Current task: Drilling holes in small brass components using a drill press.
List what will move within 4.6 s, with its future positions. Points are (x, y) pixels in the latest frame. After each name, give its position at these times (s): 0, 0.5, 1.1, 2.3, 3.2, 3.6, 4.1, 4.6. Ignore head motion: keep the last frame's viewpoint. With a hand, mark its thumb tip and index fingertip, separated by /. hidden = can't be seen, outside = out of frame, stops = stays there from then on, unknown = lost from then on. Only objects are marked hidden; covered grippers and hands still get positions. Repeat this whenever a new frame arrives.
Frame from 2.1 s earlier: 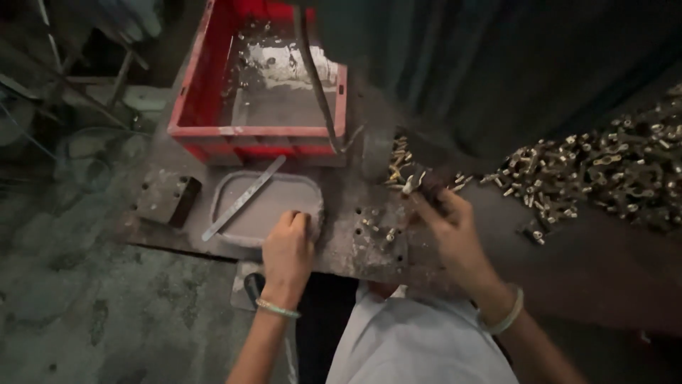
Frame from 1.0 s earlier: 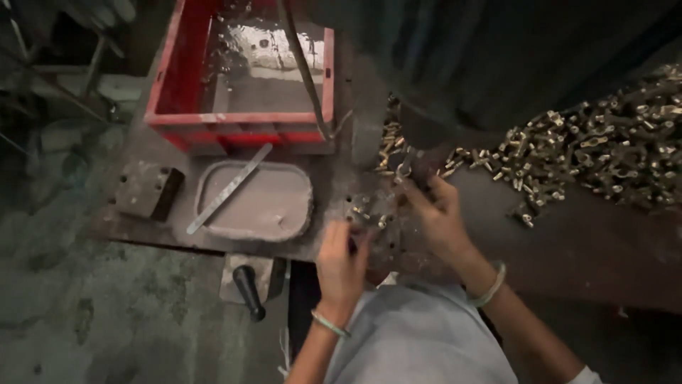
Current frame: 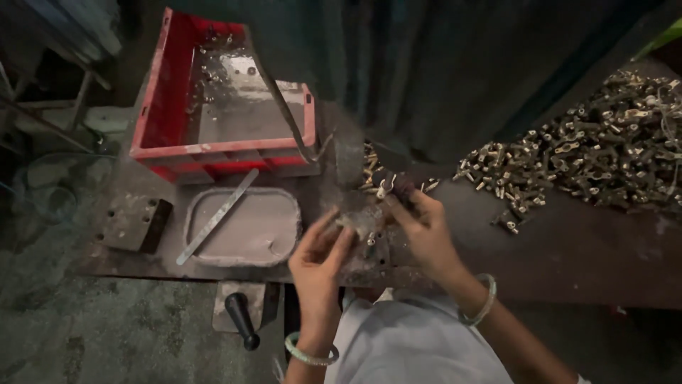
dark gripping tool: (403, 190) (399, 203) (378, 233) (398, 178) (402, 178) (404, 178) (406, 174) (414, 185)
small brass component: (385, 189) (383, 203) hidden hidden hidden hidden hidden hidden
small brass component: (372, 239) (372, 239) hidden (380, 178) (384, 175) (387, 174) (390, 171) (392, 189)
left hand: (348, 234)/(336, 211) (355, 219)/(358, 199) (343, 238)/(336, 224) (544, 185)/(548, 148) (506, 200)/(516, 191) (500, 207)/(514, 185) (459, 255)/(460, 240) (388, 279)/(397, 257)
right hand: (390, 199)/(382, 193) (390, 232)/(385, 228) (386, 255)/(385, 245) (390, 191)/(392, 191) (395, 194)/(395, 192) (398, 189)/(404, 181) (397, 188)/(400, 176) (402, 200)/(390, 194)

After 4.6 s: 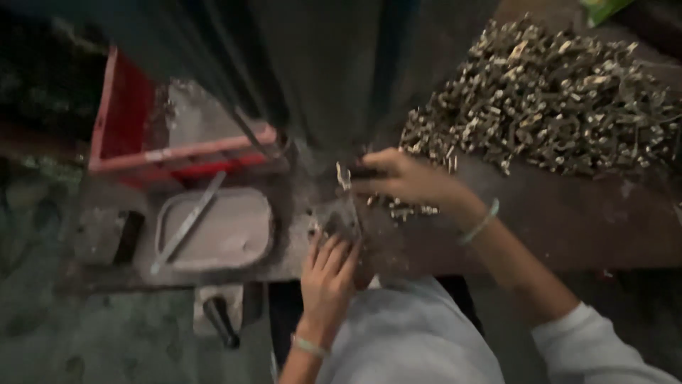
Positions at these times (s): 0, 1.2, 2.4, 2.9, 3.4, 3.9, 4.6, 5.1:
dark gripping tool: (364, 171) (350, 180) (352, 183) (353, 179) (357, 179) (357, 190) (345, 226) (369, 184)
small brass component: hidden hidden (332, 231) (332, 231) (332, 231) hidden hidden (352, 181)
left hand: (349, 266)/(355, 243) (362, 256)/(362, 235) (304, 272)/(299, 263) (324, 260)/(314, 253) (318, 234)/(309, 220) (317, 214)/(306, 191) (225, 204)/(216, 188) (345, 191)/(336, 173)
right hand: (354, 187)/(343, 182) (339, 211)/(329, 203) (337, 194)/(332, 196) (341, 189)/(334, 189) (348, 195)/(342, 191) (352, 200)/(342, 193) (359, 254)/(351, 243) (354, 197)/(347, 185)

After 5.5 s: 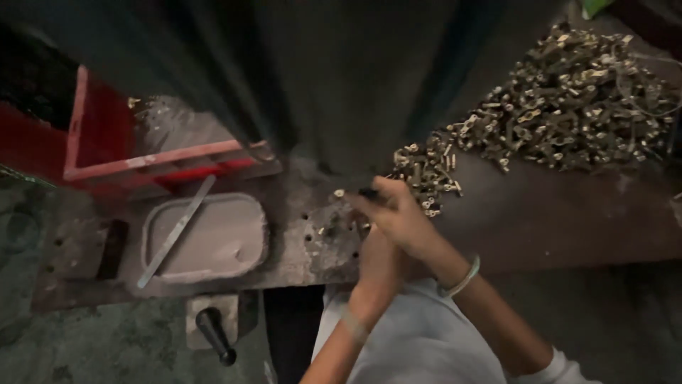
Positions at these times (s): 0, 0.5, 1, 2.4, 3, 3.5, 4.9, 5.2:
dark gripping tool: (369, 194) (362, 172) (366, 177) (361, 191) (362, 190) (364, 187) (369, 185) (368, 217)
small brass component: (341, 193) (342, 177) (343, 175) (345, 189) (347, 185) (349, 184) (352, 185) (354, 218)
left hand: (401, 231)/(402, 211) (394, 211)/(386, 197) (388, 197)/(354, 186) (252, 272)/(259, 256) (234, 259)/(237, 251) (315, 274)/(309, 264) (311, 226)/(282, 193) (313, 244)/(318, 217)
right hand: (350, 201)/(348, 198) (354, 196)/(347, 189) (353, 192)/(352, 179) (350, 202)/(343, 200) (351, 201)/(344, 199) (353, 201)/(345, 200) (359, 198)/(350, 195) (358, 223)/(351, 213)

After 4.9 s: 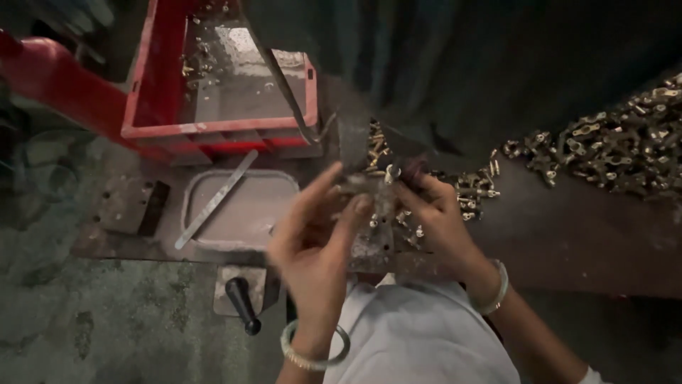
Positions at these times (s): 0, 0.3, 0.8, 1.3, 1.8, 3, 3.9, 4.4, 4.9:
dark gripping tool: (411, 175) (402, 207) (391, 230) (401, 181) (409, 184) (407, 171) (410, 174) (409, 172) (406, 167)
small brass component: (391, 174) (386, 207) (297, 156) hidden hidden hidden hidden hidden hidden
small brass component: (374, 221) (374, 221) (377, 202) (381, 181) (392, 171) (387, 173) (389, 177) (388, 171) (386, 172)
small brass component: hidden hidden hidden hidden hidden hidden (408, 240) (371, 232) hidden
left hand: (360, 203)/(335, 167) (352, 224)/(362, 197) (286, 205)/(285, 189) (384, 200)/(378, 189) (371, 189)/(360, 169) (407, 223)/(413, 211) (396, 238)/(404, 229) (372, 245)/(370, 220) (418, 201)/(425, 200)
right hand: (400, 186)/(390, 182) (392, 212)/(386, 202) (405, 262)/(400, 250) (392, 201)/(391, 182) (399, 185)/(393, 181) (399, 185)/(394, 184) (402, 185)/(390, 179) (400, 184)/(393, 184) (398, 187)/(389, 179)

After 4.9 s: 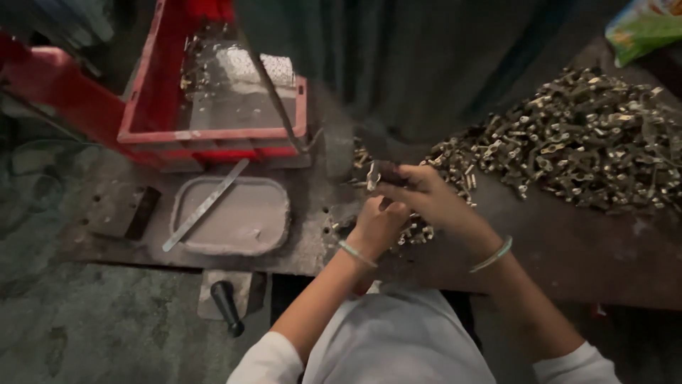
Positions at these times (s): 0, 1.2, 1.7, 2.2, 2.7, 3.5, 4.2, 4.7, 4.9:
dark gripping tool: (390, 174) (393, 184) (388, 182) (393, 185) (391, 188) (389, 191) (372, 264) (383, 271) (382, 272)
small brass component: (372, 178) (376, 179) (369, 180) (375, 181) (371, 186) (373, 192) (356, 268) hidden hidden
left hand: (403, 208)/(410, 208) (256, 248)/(260, 239) (329, 272)/(325, 263) (333, 243)/(332, 222) (330, 252)/(323, 239) (331, 205)/(322, 177) (344, 254)/(344, 247) (209, 205)/(204, 198) (207, 218)/(206, 216)
right hand: (382, 192)/(375, 185) (376, 196)/(370, 193) (372, 195)/(365, 192) (376, 194)/(369, 191) (375, 199)/(369, 197) (379, 203)/(371, 195) (364, 276)/(363, 265) (379, 292)/(377, 289) (375, 293)/(375, 290)

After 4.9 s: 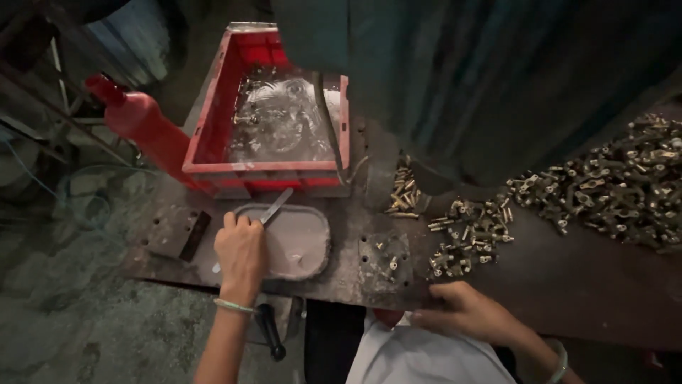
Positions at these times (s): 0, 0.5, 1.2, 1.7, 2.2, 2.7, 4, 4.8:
flat metal strip: (254, 228) (242, 240) (246, 252) (227, 251) (248, 227) (238, 248) (247, 257) (240, 247)
left hand: (255, 234)/(254, 232) (244, 251)/(256, 229) (256, 267)/(268, 243) (233, 263)/(243, 242) (257, 237)/(272, 222) (246, 256)/(264, 236) (247, 271)/(266, 246) (248, 260)/(262, 238)
right hand: (416, 318)/(414, 314) (331, 275)/(356, 251) (309, 276)/(342, 249) (311, 277)/(341, 250) (313, 271)/(339, 251) (324, 282)/(347, 262) (420, 304)/(424, 284) (415, 308)/(415, 295)

